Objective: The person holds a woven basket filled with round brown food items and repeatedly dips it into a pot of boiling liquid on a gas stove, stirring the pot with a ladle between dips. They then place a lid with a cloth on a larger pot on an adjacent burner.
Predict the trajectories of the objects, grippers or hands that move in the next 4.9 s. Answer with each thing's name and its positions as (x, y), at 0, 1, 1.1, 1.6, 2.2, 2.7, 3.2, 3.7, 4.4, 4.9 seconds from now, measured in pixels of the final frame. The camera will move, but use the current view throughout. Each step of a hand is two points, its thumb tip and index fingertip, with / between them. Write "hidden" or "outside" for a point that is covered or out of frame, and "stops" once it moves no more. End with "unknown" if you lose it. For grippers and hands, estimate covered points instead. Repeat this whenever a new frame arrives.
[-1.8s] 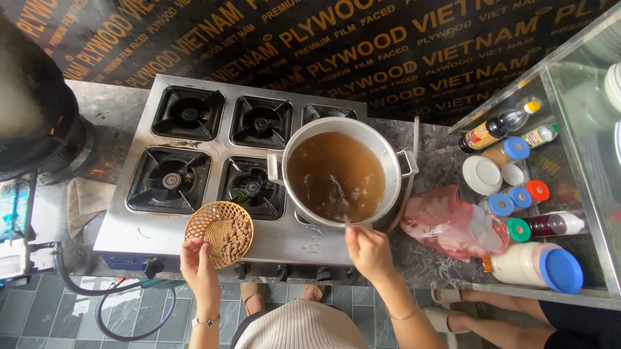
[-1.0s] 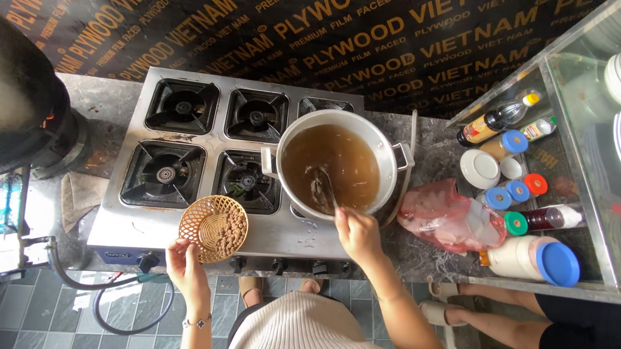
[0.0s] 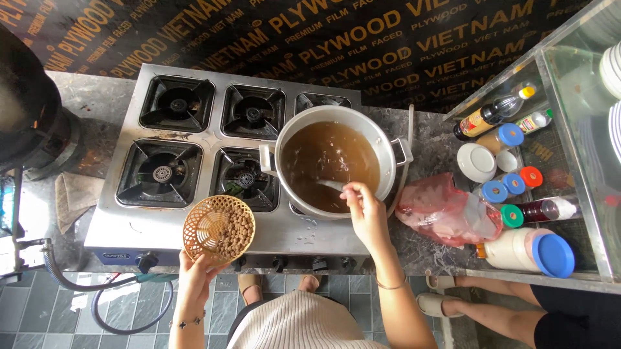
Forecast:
woven wicker basket: (219, 230) (290, 112) (291, 109) (291, 108) (274, 120) (298, 125) (255, 115) (263, 117) (276, 124) (291, 129)
metal ladle: (332, 185) (372, 177) (366, 202) (338, 155) (341, 190) (364, 180) (351, 170) (338, 192) (339, 186) (370, 204)
left hand: (207, 254)/(198, 240) (280, 132)/(260, 110) (278, 130)/(261, 110) (288, 127)/(263, 106) (264, 140)/(245, 121) (287, 144)/(268, 119) (251, 144)/(227, 124) (258, 148)/(236, 126) (274, 151)/(248, 128) (290, 159)/(264, 132)
right hand: (348, 191)/(347, 187) (378, 191)/(374, 195) (370, 208)/(368, 215) (351, 166)/(350, 164) (355, 191)/(351, 193) (359, 195)/(358, 200) (369, 166)/(365, 167) (350, 203)/(348, 203) (348, 199)/(346, 198) (374, 216)/(372, 217)

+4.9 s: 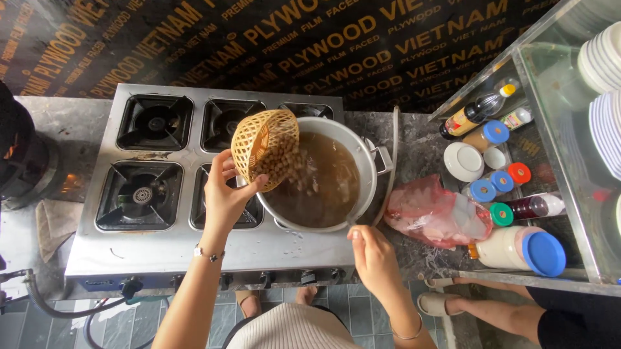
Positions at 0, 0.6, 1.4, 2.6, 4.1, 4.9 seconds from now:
woven wicker basket: (265, 148) (225, 150) (256, 145) (254, 154) (228, 172) (278, 149)
metal ladle: (350, 219) (355, 185) (337, 174) (339, 219) (342, 189) (334, 203)
left hand: (266, 179)/(237, 153) (230, 186)/(201, 164) (262, 181)/(229, 153) (256, 186)/(229, 162) (230, 205)/(204, 193) (280, 186)/(246, 157)
right hand: (356, 232)/(354, 232) (372, 188)/(366, 187) (355, 193)/(351, 183) (361, 246)/(361, 239) (371, 214)/(371, 213) (352, 228)/(354, 225)

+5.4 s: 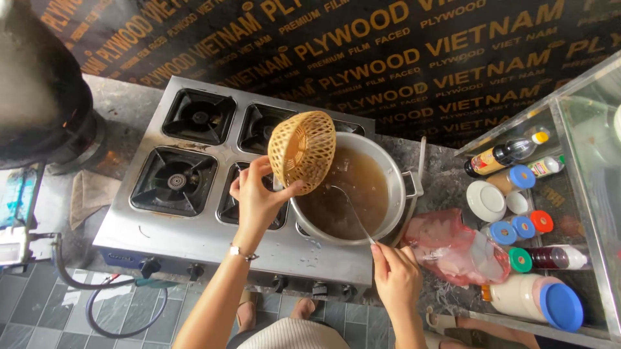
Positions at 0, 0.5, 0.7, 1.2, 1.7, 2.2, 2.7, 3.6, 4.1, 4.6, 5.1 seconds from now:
woven wicker basket: (302, 151) (331, 165) (341, 167) (154, 217) (158, 233) stops
metal ladle: (355, 214) (347, 201) (374, 197) (335, 205) (379, 207) (352, 199) (364, 233) (370, 230) (375, 192) (363, 227) (372, 188)
left hand: (302, 186)/(272, 158) (311, 192)/(300, 154) (313, 189)/(313, 155) (162, 239)/(167, 237) (157, 258)/(158, 253) (140, 266)/(130, 267) (158, 266)/(145, 263) (225, 256)/(213, 247) (231, 247)/(219, 237) (230, 256)/(219, 246) (226, 249)/(218, 242)
right hand: (374, 247)/(376, 244) (361, 212)/(362, 211) (387, 206)/(389, 209) (348, 229)/(351, 221) (402, 239)/(402, 237) (370, 214)/(371, 211) (380, 249)/(380, 249) (401, 240)/(404, 248) (395, 211)/(398, 199) (398, 233)/(381, 229) (406, 230)/(401, 216)

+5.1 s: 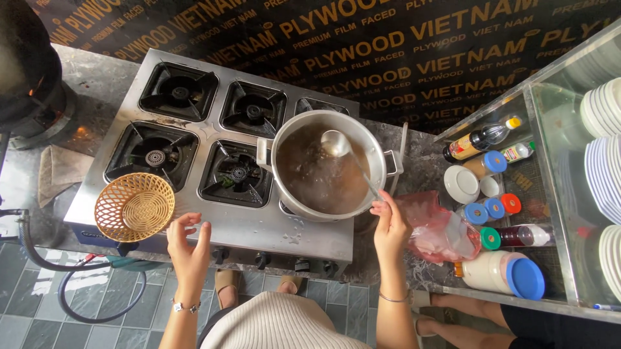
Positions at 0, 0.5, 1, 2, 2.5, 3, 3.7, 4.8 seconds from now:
metal ladle: (354, 163) (340, 207) (353, 161) (353, 160) (327, 192) (349, 163) (317, 174) (316, 190)
left hand: (207, 223)/(198, 216) (202, 221)/(196, 214) (199, 227)/(193, 219) (212, 220)/(208, 214) (217, 219)/(213, 212) (200, 228)/(195, 220) (203, 228)/(200, 222) (215, 223)/(212, 215)
right hand: (386, 203)/(382, 190) (371, 217)/(359, 211) (372, 174)/(371, 169) (365, 176)/(364, 169) (339, 230)/(337, 221) (362, 194)/(362, 186) (339, 199)/(339, 190) (319, 212)/(317, 201)

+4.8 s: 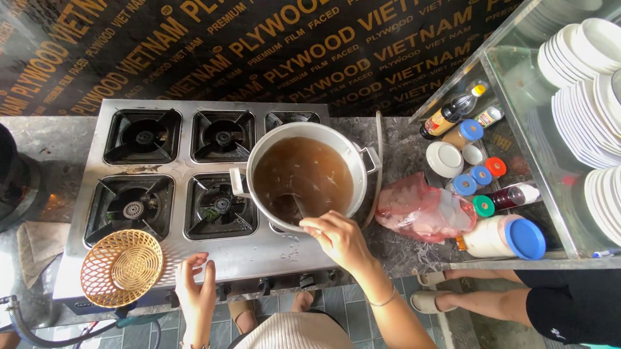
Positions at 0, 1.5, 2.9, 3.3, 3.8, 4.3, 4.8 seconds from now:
metal ladle: (300, 210) (343, 187) (332, 213) (319, 171) (304, 201) (323, 214) (318, 207)
right hand: (308, 231)/(303, 221) (350, 191)/(346, 209) (336, 221)/(337, 236) (320, 185)/(321, 196) (309, 205)/(310, 217) (325, 228)/(324, 236) (361, 220)/(347, 233)

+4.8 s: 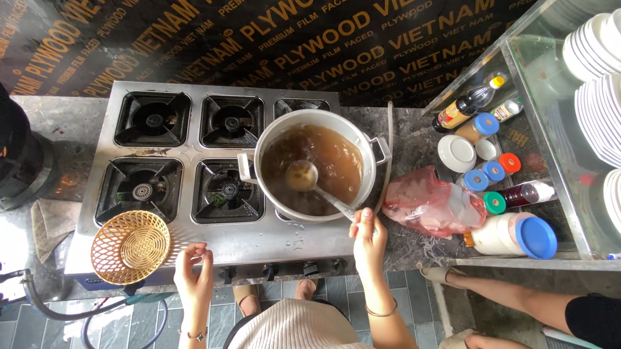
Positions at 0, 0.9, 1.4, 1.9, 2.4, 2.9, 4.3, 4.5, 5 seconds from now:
metal ladle: (325, 195) (344, 199) (328, 166) (314, 188) (345, 209) (350, 170) (360, 189) (339, 202) (353, 192)
left hand: (207, 252)/(203, 246) (190, 264)/(184, 259) (189, 270)/(183, 264) (184, 270)/(180, 264) (199, 262)/(194, 256) (184, 272)/(178, 267) (195, 265)/(191, 262) (192, 268)/(190, 267) (188, 266)/(186, 265)
right hand: (368, 210)/(353, 222) (353, 212)/(353, 223) (330, 178)/(334, 186) (319, 190)/(322, 201) (360, 200)/(357, 216) (367, 168)/(363, 180) (377, 183)/(373, 196) (358, 195)/(354, 210) (362, 192)/(361, 206)

